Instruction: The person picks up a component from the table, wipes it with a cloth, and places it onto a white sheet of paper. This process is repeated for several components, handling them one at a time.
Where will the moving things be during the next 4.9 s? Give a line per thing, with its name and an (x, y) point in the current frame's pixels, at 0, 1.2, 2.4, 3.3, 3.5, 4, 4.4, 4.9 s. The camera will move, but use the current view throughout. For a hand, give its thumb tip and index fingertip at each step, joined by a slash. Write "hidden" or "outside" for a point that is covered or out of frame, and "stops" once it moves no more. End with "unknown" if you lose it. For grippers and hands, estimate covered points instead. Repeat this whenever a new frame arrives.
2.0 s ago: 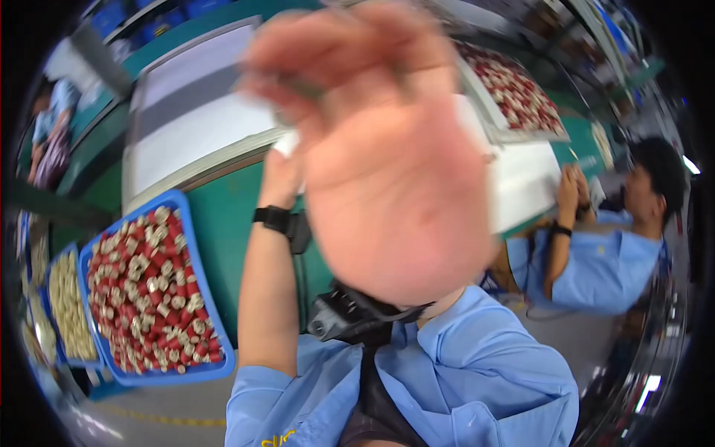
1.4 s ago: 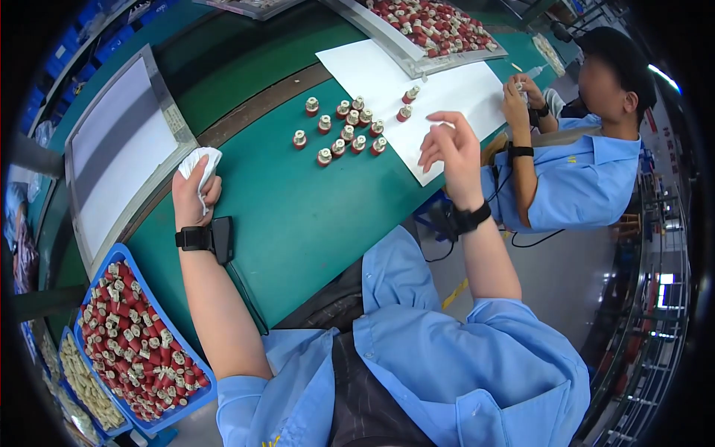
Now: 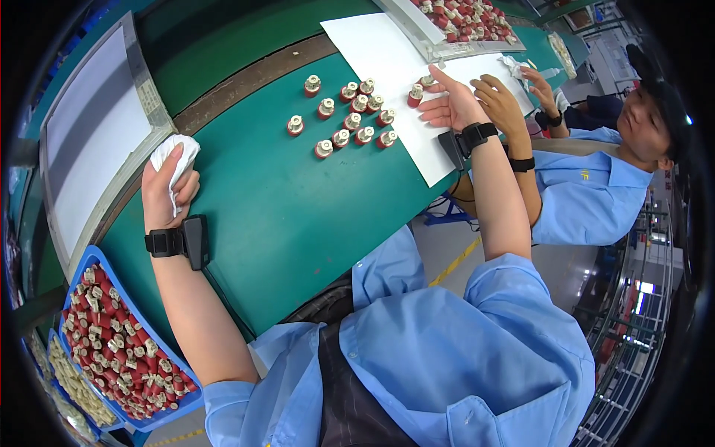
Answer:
red and white component: (414, 95) (421, 88) hidden (345, 77) stops
red and white component: (426, 82) hidden (333, 69) stops
red and white component: hidden hidden hidden (389, 56) (387, 52) (302, 85) (296, 100) (296, 100)
right hand: (433, 66)/(429, 90) (406, 93)/(423, 71) (334, 84)/(329, 64) (389, 38)/(390, 58) (385, 40)/(386, 54) (305, 82)/(305, 74) (304, 85)/(293, 74) (403, 38)/(399, 46)

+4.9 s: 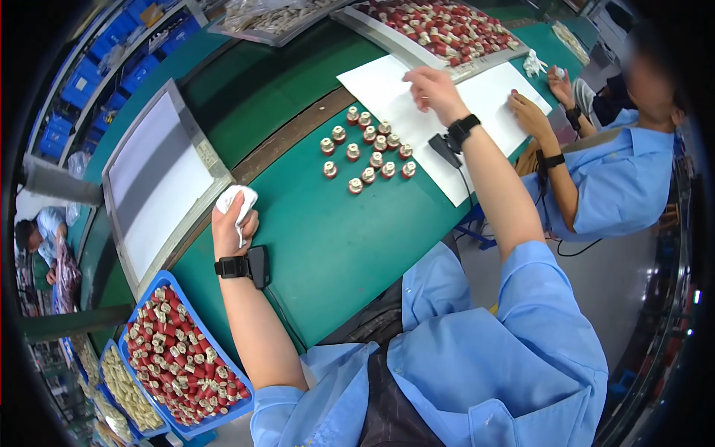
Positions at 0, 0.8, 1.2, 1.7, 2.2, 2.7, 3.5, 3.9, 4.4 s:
white cloth: (237, 200) (235, 202) (242, 198) (244, 193) (239, 187) (243, 183) (245, 178) (243, 184) (240, 190)
left hand: (237, 193)/(244, 194) (236, 195)/(242, 196) (259, 197)/(257, 191) (267, 194)/(262, 191) (256, 185)/(255, 181) (259, 183)/(259, 181) (264, 182)/(264, 179) (261, 183)/(261, 178) (257, 188)/(256, 184)
right hand: (407, 75)/(406, 82) (424, 75)/(437, 98) (436, 73)/(448, 92) (435, 71)/(447, 91) (435, 71)/(447, 89) (438, 69)/(451, 85) (440, 67)/(454, 82) (441, 70)/(453, 88) (433, 74)/(445, 95)

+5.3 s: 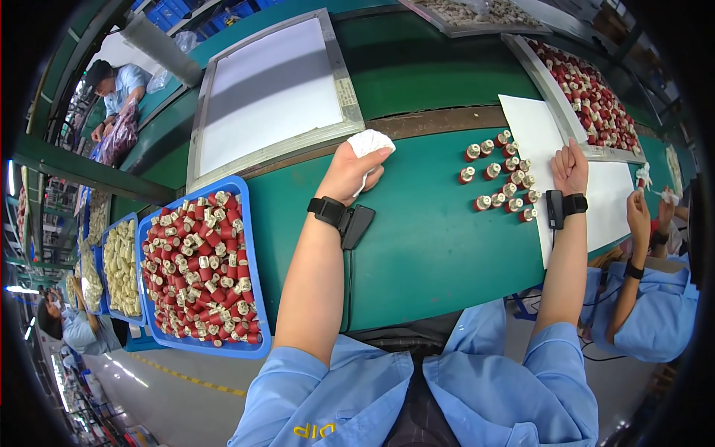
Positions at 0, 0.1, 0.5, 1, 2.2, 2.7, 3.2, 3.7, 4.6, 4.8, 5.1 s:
white cloth: (373, 145) (373, 145) (372, 143) (371, 142) (362, 144) (384, 138) (383, 136) (363, 146) (363, 147) (389, 145) (376, 141)
right hand: (573, 139)/(573, 164) (573, 140)/(574, 165) (572, 140)/(574, 164) (572, 139)/(574, 163) (567, 136)/(570, 163) (576, 140)/(578, 153) (576, 138)/(580, 157) (564, 138)/(567, 162) (565, 138)/(564, 151) (580, 148)/(581, 162) (567, 135)/(573, 154)

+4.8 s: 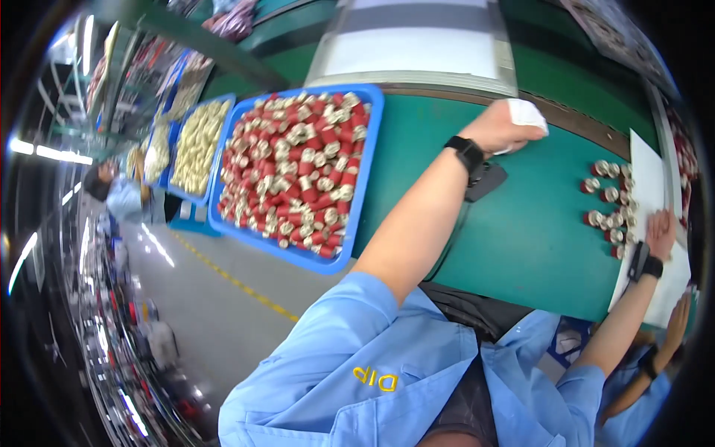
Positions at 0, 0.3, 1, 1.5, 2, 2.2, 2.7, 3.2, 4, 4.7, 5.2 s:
white cloth: (527, 115) (517, 105) (522, 105) (527, 102) (524, 101) (522, 103) (522, 111) (503, 103) (502, 102) (506, 108) (508, 108)
red and white component: (661, 256) (661, 256) (661, 256) (661, 256) (661, 256) (661, 256) (661, 256) (661, 256) (655, 258) (630, 244) (625, 243)
left hand: (549, 138)/(544, 131) (537, 127)/(533, 125) (540, 126)/(537, 126) (541, 127)/(541, 123) (541, 126)/(534, 129) (542, 123)/(536, 129) (530, 123)/(530, 124) (516, 104)/(510, 114) (515, 102)/(510, 111) (520, 109)/(513, 116) (522, 108)/(518, 119)
right hand: (671, 216)/(668, 229) (666, 196)/(664, 217) (668, 197)/(667, 218) (670, 197)/(671, 216) (671, 192)/(670, 213) (677, 199)/(674, 221) unknown

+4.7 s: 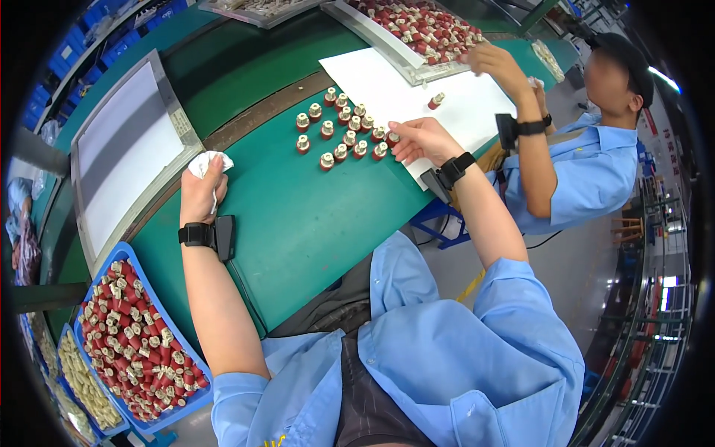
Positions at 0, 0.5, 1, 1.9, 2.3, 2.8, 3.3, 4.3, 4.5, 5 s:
red and white component: (436, 101) (436, 101) (437, 100) (434, 102) (361, 108) (320, 140) (314, 147) stops
red and white component: hidden (392, 79) (392, 79) (392, 79) (392, 79) (392, 79) (392, 79) (397, 80) (395, 77) (346, 77)
right hand: (389, 125)/(394, 138) (423, 113)/(426, 132) (441, 81)/(438, 101) (437, 87)/(431, 102) (372, 104)/(373, 101) (325, 145)/(322, 136) (374, 64)/(383, 65) (399, 64)/(392, 80) (398, 66)/(392, 79) (352, 79)/(349, 77)

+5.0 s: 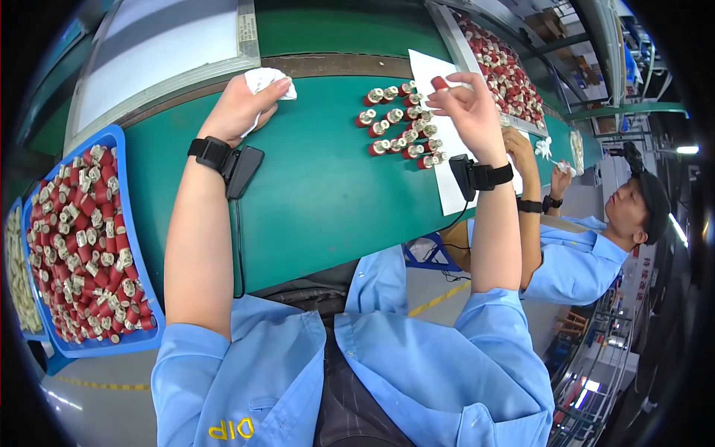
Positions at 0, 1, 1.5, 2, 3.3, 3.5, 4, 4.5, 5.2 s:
white cloth: (269, 83) (273, 82) (266, 85) (265, 84) (261, 85) (262, 85) (261, 86) (261, 86) (254, 83)
red and white component: (440, 84) (348, 110) stops
left hand: (286, 81)/(286, 93) (289, 81)/(291, 91) (282, 83)/(280, 92) (284, 82)/(281, 92) (278, 81)/(275, 92) (280, 80)/(276, 91) (277, 80)/(273, 92) (276, 81)/(273, 92) (268, 77)/(269, 85)
right hand: (444, 89)/(439, 85) (402, 314)/(399, 311) (391, 362)/(389, 351) (391, 354)/(389, 347) (389, 356)/(391, 353) (387, 358)/(387, 354) (379, 352)/(371, 340) (432, 246)/(432, 251) (489, 120)/(472, 133)

